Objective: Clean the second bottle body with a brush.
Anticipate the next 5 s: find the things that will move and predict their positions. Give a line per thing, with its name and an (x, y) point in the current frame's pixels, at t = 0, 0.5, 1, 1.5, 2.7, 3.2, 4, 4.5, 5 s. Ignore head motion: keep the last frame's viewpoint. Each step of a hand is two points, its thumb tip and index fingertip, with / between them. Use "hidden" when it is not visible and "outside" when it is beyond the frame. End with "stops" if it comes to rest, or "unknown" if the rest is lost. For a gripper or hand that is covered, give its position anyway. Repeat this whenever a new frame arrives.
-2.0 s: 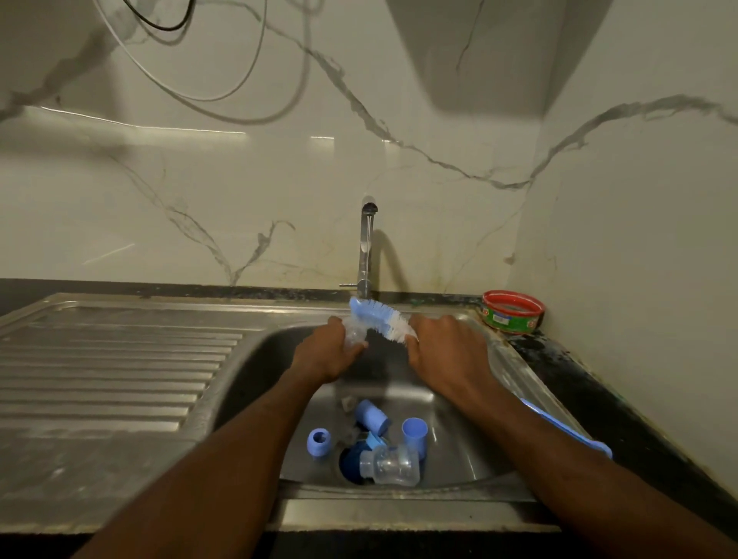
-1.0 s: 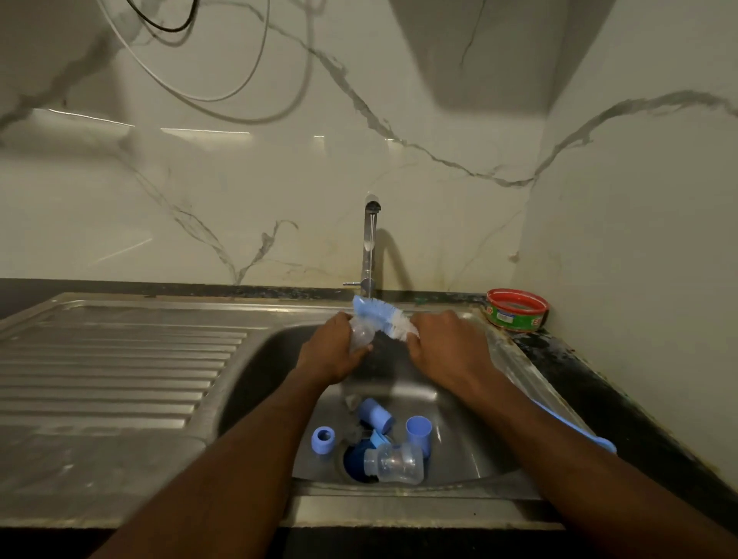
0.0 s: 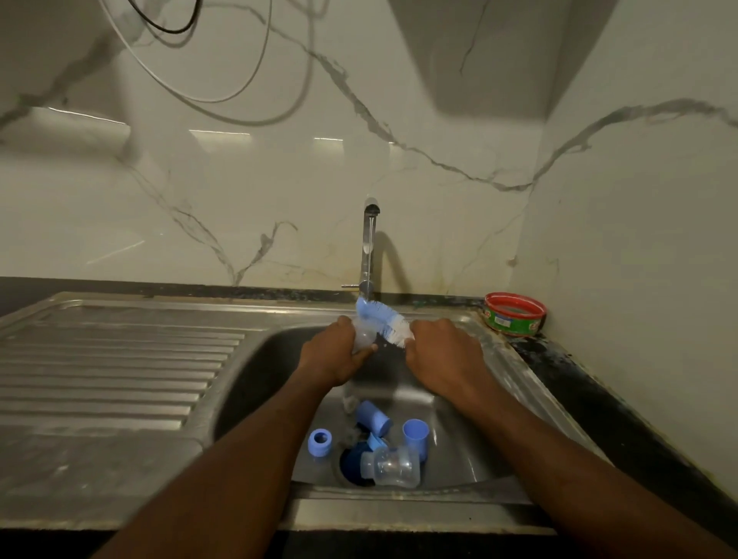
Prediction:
small clear plastic baby bottle: (363, 334) (356, 329) (355, 330) (358, 336) (386, 347) (389, 343) (389, 345) (383, 336) (372, 336)
blue and white bottle brush: (395, 327) (391, 321) (396, 318) (399, 321) (394, 316) (399, 316) (416, 314) stops
left hand: (375, 344)/(355, 325) (367, 337)/(348, 326) (367, 338)/(345, 323) (368, 349)/(347, 327) (399, 360)/(394, 341) (399, 358)/(384, 332) (394, 364)/(386, 325) (393, 349)/(391, 319) (393, 342)/(389, 325)
right hand: (410, 338)/(415, 329) (409, 334)/(411, 328) (414, 330)/(416, 324) (416, 331)/(418, 324) (404, 330)/(407, 316) (407, 333)/(407, 323) (424, 321)/(432, 306) (421, 316)/(416, 319) (422, 319)/(423, 332)

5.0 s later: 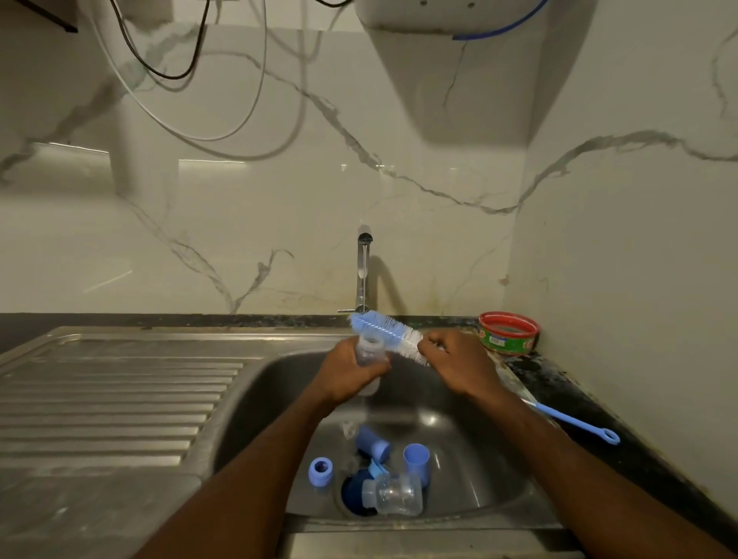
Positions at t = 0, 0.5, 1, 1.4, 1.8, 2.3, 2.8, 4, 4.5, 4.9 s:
small clear plastic baby bottle: (369, 361) (382, 366) (380, 356) (398, 373) (345, 375) (348, 379) (361, 370) (369, 360) (363, 362) (370, 371)
blue and white bottle brush: (407, 341) (414, 337) (408, 349) (425, 349) (418, 293) (414, 364) (426, 363) (414, 360) (411, 363) (405, 370)
left hand: (391, 366)/(386, 349) (398, 372)/(378, 353) (403, 374)/(369, 348) (407, 399)/(391, 358) (351, 391)/(341, 355) (353, 395)/(346, 362) (365, 388)/(356, 355) (374, 373)/(375, 338) (365, 376)/(366, 339) (373, 381)/(373, 349)
right hand: (418, 342)/(419, 355) (428, 340)/(433, 338) (420, 355)/(420, 361) (429, 354)/(424, 355) (430, 303)/(431, 289) (421, 381)/(421, 346) (433, 379)/(433, 348) (410, 366)/(420, 346) (410, 361)/(417, 349) (403, 368)/(409, 355)

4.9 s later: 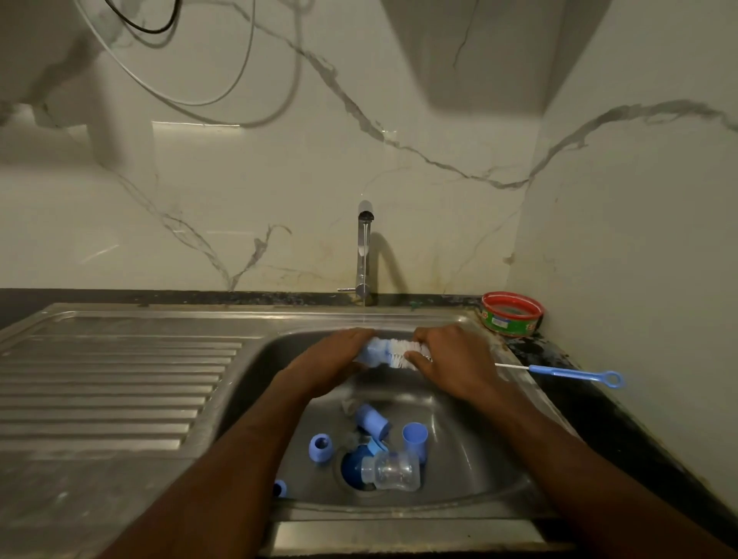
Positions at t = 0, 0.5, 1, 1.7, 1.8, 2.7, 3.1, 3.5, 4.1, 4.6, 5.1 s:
blue and white bottle brush: (406, 354) (410, 347) (406, 351) (404, 360) (402, 359) (407, 343) (394, 366) (411, 348) (407, 352) (412, 350) (404, 361)
left hand: (373, 363)/(373, 331) (368, 351)/(373, 313) (373, 357)/(374, 323) (370, 371)/(364, 334) (369, 371)/(360, 325) (386, 385)/(383, 328) (376, 382)/(372, 317) (381, 364)/(386, 324) (376, 370)/(379, 327) (378, 368)/(384, 327) (367, 372)/(375, 335)
right hand: (403, 352)/(410, 338) (409, 344)/(417, 332) (404, 350)/(410, 338) (406, 361)/(412, 352) (400, 362)/(403, 349) (413, 344)/(417, 331) (389, 362)/(394, 354) (410, 346)/(421, 336) (404, 349)/(409, 337) (409, 346)/(418, 335) (406, 354)/(411, 341)

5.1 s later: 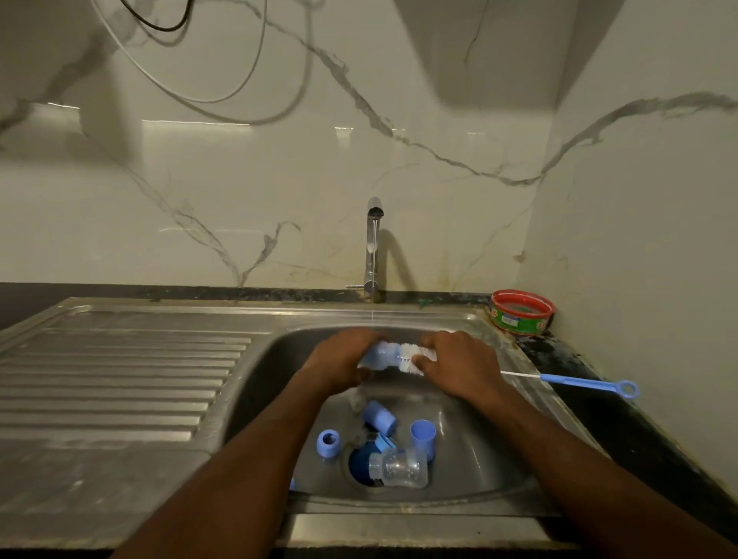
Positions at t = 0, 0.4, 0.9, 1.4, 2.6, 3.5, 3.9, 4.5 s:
small clear plastic baby bottle: (376, 356) (372, 336) (383, 359) (381, 354) (381, 370) (394, 359) (381, 382) (379, 367)
blue and white bottle brush: (413, 358) (422, 344) (419, 360) (410, 345) (410, 366) (412, 361) (399, 372) (400, 373)
left hand: (376, 369)/(384, 331) (367, 347)/(363, 309) (381, 370)/(389, 333) (398, 374)/(390, 330) (393, 389)/(395, 352) (385, 377)/(400, 345) (383, 412)/(387, 397) (385, 384)/(387, 360)
right hand: (414, 351)/(420, 338) (424, 340)/(430, 322) (415, 353)/(421, 339) (407, 340)/(413, 327) (403, 362)/(413, 357) (417, 355)/(428, 361) (398, 372)/(412, 368) (397, 366)/(403, 373)

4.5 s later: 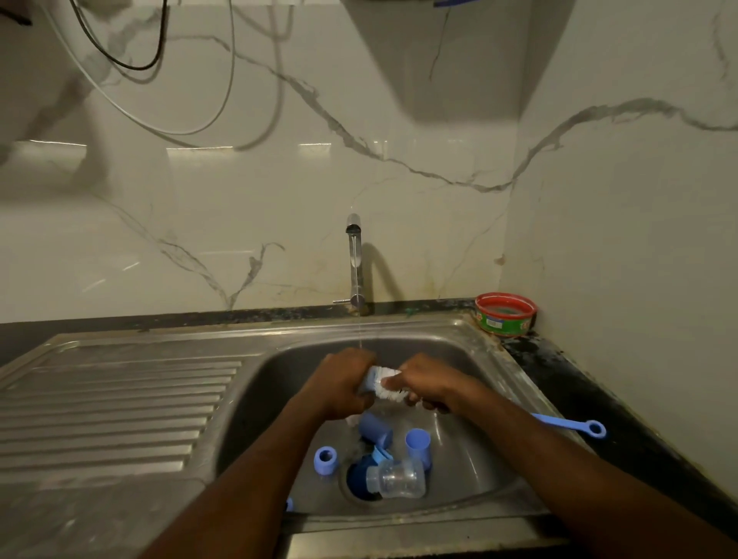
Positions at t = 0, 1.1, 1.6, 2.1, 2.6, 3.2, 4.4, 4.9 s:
small clear plastic baby bottle: (369, 379) (325, 372) (355, 353) (362, 356) (358, 349) (359, 348) (367, 351) (355, 327)
blue and white bottle brush: (390, 384) (425, 379) (411, 381) (415, 391) (417, 393) stops
left hand: (376, 395)/(376, 372) (343, 401)/(356, 365) (366, 356)/(348, 335) (369, 360)/(351, 336) (365, 352)/(348, 336) (367, 349)/(351, 331) (360, 366)/(362, 327) (340, 375)/(368, 337)
right hand: (385, 377)/(392, 384) (435, 363)/(440, 358) (414, 369)/(422, 357) (414, 383)/(422, 364) (416, 389)/(427, 373) (417, 387)/(426, 372) (414, 390)/(426, 374) (413, 395)/(426, 381)

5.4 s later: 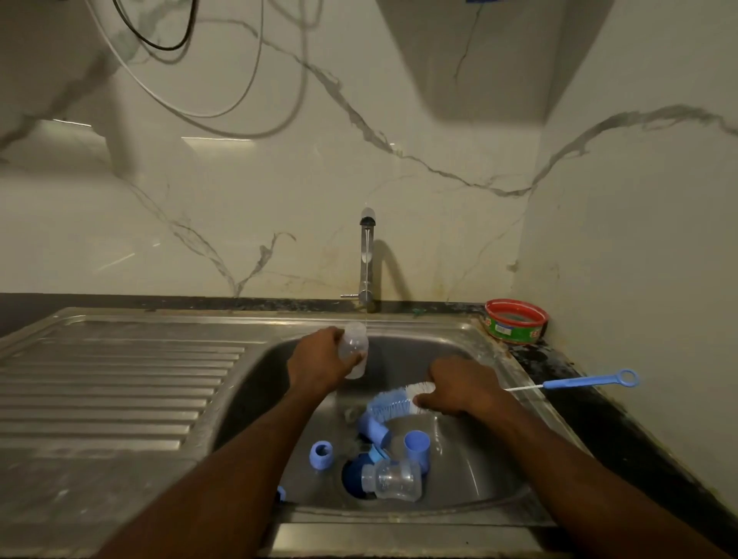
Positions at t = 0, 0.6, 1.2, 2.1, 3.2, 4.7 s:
small clear plastic baby bottle: (354, 349) (360, 356) (361, 364) (361, 371) (357, 301) (206, 326)
blue and white bottle brush: (417, 396) (418, 399) (418, 400) (421, 397) (428, 345) (287, 327)
left hand: (359, 353)/(341, 335) (367, 353)/(350, 341) (368, 355)/(354, 345) (367, 375)/(357, 361) (338, 317)/(366, 294) (205, 341)/(196, 309)
right hand: (414, 395)/(428, 382) (417, 396)/(431, 382) (417, 397)/(432, 384) (420, 396)/(434, 379) (436, 345)/(444, 341) (292, 328)/(311, 343)

